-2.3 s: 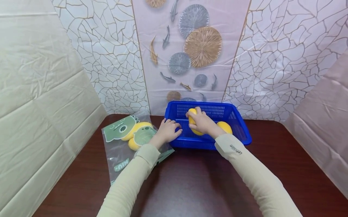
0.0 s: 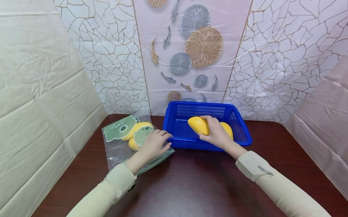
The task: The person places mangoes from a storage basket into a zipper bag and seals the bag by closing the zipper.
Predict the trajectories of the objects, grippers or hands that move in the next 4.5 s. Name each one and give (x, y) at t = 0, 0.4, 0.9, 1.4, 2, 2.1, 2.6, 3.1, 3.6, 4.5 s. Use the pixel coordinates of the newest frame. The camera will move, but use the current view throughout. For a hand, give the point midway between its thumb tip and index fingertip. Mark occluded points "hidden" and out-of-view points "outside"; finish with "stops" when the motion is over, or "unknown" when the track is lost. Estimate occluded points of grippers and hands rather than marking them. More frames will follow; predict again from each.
yellow mango: (199, 125) (199, 127) (201, 129) (201, 128) (202, 127) (202, 127) (196, 132) (186, 138) (173, 149) (153, 162)
left hand: (175, 140) (170, 145) (159, 150) (152, 160) (145, 164) (144, 163) (140, 161) (139, 156) (139, 151) (140, 150)
right hand: (202, 125) (201, 126) (202, 126) (203, 124) (206, 121) (205, 121) (198, 128) (187, 138) (174, 151) (155, 164)

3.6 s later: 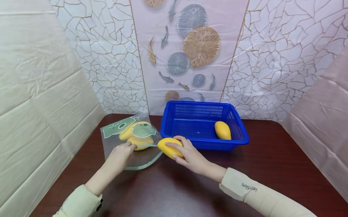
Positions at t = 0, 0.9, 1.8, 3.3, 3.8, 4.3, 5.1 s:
yellow mango: (171, 148) (151, 161) (149, 165) (144, 155) (145, 149) (142, 144) (142, 148)
right hand: (172, 150) (153, 163) (151, 170) (148, 160) (148, 157) (147, 151) (152, 171)

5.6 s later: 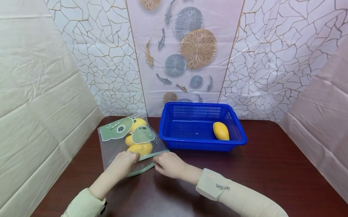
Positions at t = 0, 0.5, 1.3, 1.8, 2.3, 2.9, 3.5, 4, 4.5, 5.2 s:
left hand: (138, 162) (139, 163) (143, 163) (151, 155) (165, 139) (183, 130) (189, 125) (189, 126) (187, 128) (186, 131)
right hand: (160, 164) (170, 156) (188, 145) (200, 139) (210, 135) (219, 131) (217, 127) (218, 125) (216, 123) (216, 126)

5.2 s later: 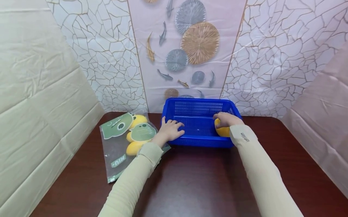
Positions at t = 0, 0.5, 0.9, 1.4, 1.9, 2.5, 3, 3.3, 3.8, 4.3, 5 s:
yellow mango: (222, 128) (221, 128) (220, 128) (219, 127) (217, 127) (217, 125) (216, 124) (215, 122) stops

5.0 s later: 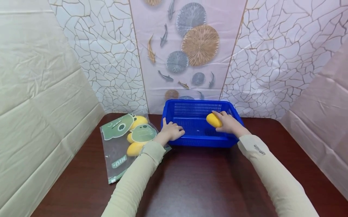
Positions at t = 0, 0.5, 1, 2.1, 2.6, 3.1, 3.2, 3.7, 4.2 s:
yellow mango: (215, 121) (215, 119) (210, 119) (206, 123) (202, 129) (199, 135) (198, 135) (194, 140) (189, 143)
left hand: (187, 130) (187, 129) (185, 128) (184, 127) (181, 133) (176, 140) (173, 140) (162, 146) (153, 153)
right hand: (217, 120) (218, 117) (214, 117) (210, 123) (205, 128) (202, 134) (201, 134) (197, 139) (192, 142)

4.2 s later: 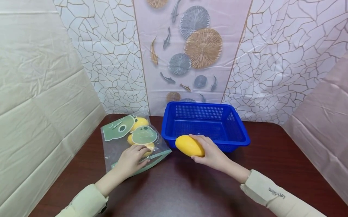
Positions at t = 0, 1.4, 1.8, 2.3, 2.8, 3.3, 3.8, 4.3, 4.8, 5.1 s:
yellow mango: (190, 146) (177, 162) (174, 165) (165, 167) (158, 168) (155, 167) (152, 166) (150, 166) (146, 165) (145, 165)
left hand: (154, 155) (139, 165) (136, 164) (136, 160) (135, 158) (135, 157) (134, 158) (134, 158) (136, 160) (137, 161)
right hand: (193, 146) (181, 161) (178, 164) (169, 166) (162, 167) (157, 168) (155, 166) (155, 165) (152, 168) (151, 166)

